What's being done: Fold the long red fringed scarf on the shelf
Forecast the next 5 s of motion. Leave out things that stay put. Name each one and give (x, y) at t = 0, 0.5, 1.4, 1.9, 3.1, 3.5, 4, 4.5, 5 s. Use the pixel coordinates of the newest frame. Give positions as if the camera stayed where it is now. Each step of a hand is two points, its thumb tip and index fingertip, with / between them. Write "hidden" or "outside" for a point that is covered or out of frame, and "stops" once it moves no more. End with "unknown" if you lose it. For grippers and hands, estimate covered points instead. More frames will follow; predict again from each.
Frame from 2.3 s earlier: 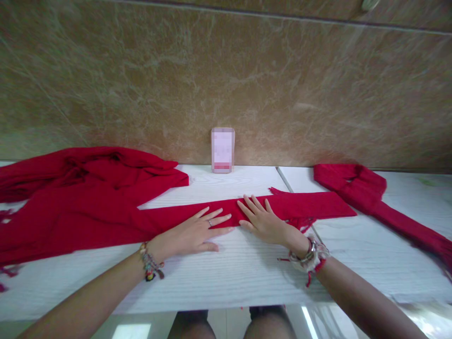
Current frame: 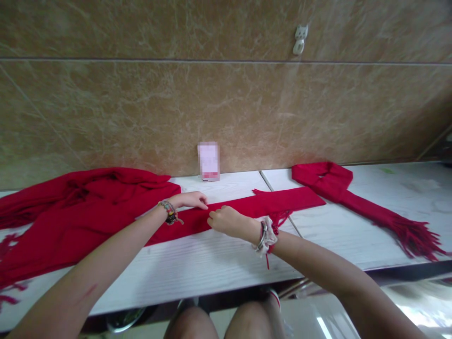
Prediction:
long red fringed scarf: (185, 222) (190, 222) (197, 226) (212, 211) (224, 207) (220, 205) (221, 211) (220, 216) (219, 215)
left hand: (207, 211)/(203, 211) (218, 205)/(217, 204) (230, 210)/(224, 208) (253, 181)/(252, 177) (303, 214)/(301, 199) (274, 215)/(281, 206) (272, 209)/(284, 202) (282, 212)/(293, 212) (281, 215)/(295, 218)
right hand: (215, 223)/(214, 225) (227, 219)/(225, 220) (243, 224)/(239, 225) (261, 196)/(249, 189) (323, 198)/(308, 191) (322, 211)/(307, 204) (334, 199)/(319, 194) (336, 213)/(324, 208) (340, 219)/(327, 212)

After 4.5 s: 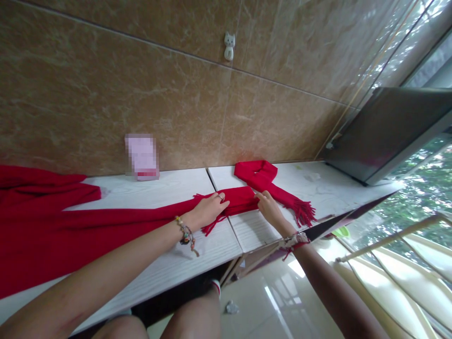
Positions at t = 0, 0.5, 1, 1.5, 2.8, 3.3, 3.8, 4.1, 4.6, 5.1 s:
left hand: (217, 205)/(228, 205) (216, 208)/(229, 209) (235, 222)/(240, 210) unknown
right hand: (260, 201)/(252, 198) (262, 205)/(255, 201) (263, 197)/(255, 196) (246, 199)/(245, 194) (265, 207)/(253, 199) (251, 193)/(250, 185) (257, 196)/(254, 184) (241, 201)/(239, 193) (244, 196)/(238, 186) (252, 197)/(245, 188)

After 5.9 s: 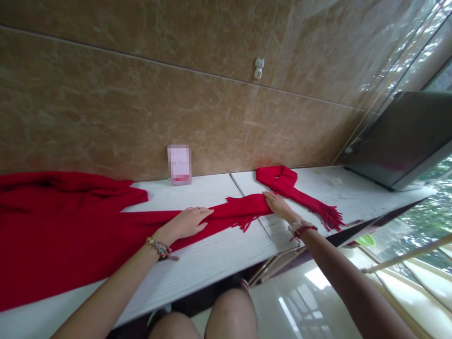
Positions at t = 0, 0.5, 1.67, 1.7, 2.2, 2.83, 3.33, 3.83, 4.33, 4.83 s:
long red fringed scarf: (155, 222) (148, 241) (160, 245) (161, 244) (156, 244) (156, 248) stops
left hand: (207, 223)/(214, 213) (173, 223)/(175, 213) (150, 242)/(158, 239) (150, 241)/(157, 239) (110, 239)/(120, 236) (92, 276)/(114, 269) (84, 294)/(109, 285) (83, 272)/(114, 266) (78, 288)/(108, 280) (127, 270)/(134, 269)
right hand: (267, 200)/(260, 197) (203, 220)/(196, 212) (205, 222)/(190, 223) (205, 222)/(190, 222) (203, 225)/(187, 225) (205, 237)/(190, 242) (207, 236)/(193, 243) (207, 241)/(193, 246) (206, 240)/(195, 246) (206, 245)/(197, 252)

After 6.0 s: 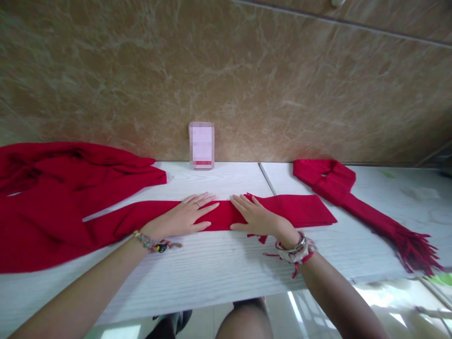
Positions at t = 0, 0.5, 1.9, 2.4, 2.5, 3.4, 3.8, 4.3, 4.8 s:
right hand: (229, 229)/(227, 201) (226, 216)/(227, 196) (226, 220)/(223, 201) (274, 208)/(266, 197) (286, 206)/(277, 197) (214, 221)/(210, 201) (221, 217)/(219, 199) (223, 219)/(221, 200) (285, 211)/(277, 205)

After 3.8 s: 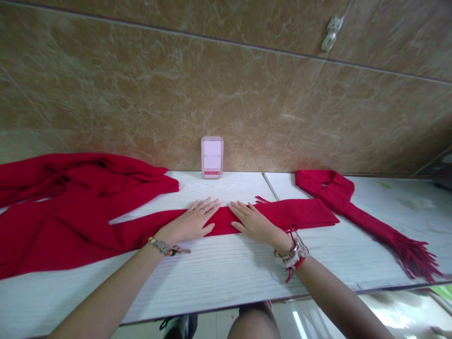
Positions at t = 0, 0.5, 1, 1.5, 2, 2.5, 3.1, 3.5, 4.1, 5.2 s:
long red fringed scarf: (189, 223) (193, 223) (193, 221) (191, 222) (193, 224) (200, 221) (202, 224) (202, 225) (206, 221) (228, 214)
left hand: (214, 225)/(220, 207) (219, 229)/(228, 214) unknown
right hand: (231, 224)/(228, 207) (233, 225)/(230, 208) (290, 218)/(282, 213) (255, 221)/(249, 208) (227, 228)/(219, 225) (231, 225)/(228, 223) (238, 226)/(232, 225) (234, 226)/(226, 221) (240, 219)/(235, 216) (335, 187)/(343, 179)

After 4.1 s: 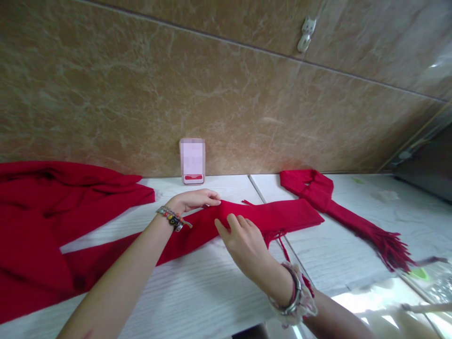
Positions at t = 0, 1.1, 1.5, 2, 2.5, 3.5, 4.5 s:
long red fringed scarf: (185, 235) (211, 225) (217, 234) (204, 230) (205, 231) (203, 232) (203, 237)
left hand: (224, 206)/(219, 207) (314, 171)/(310, 172) (267, 229)/(276, 207) (267, 214)/(280, 207) (285, 210)/(288, 202) (285, 220)/(290, 210) (293, 227)/(299, 216)
right hand: (224, 229)/(219, 227) (319, 187)/(326, 178) (318, 182)/(320, 176) (315, 204)/(316, 198) (321, 200)/(320, 192) (328, 217)/(316, 201) (334, 220)/(323, 212)

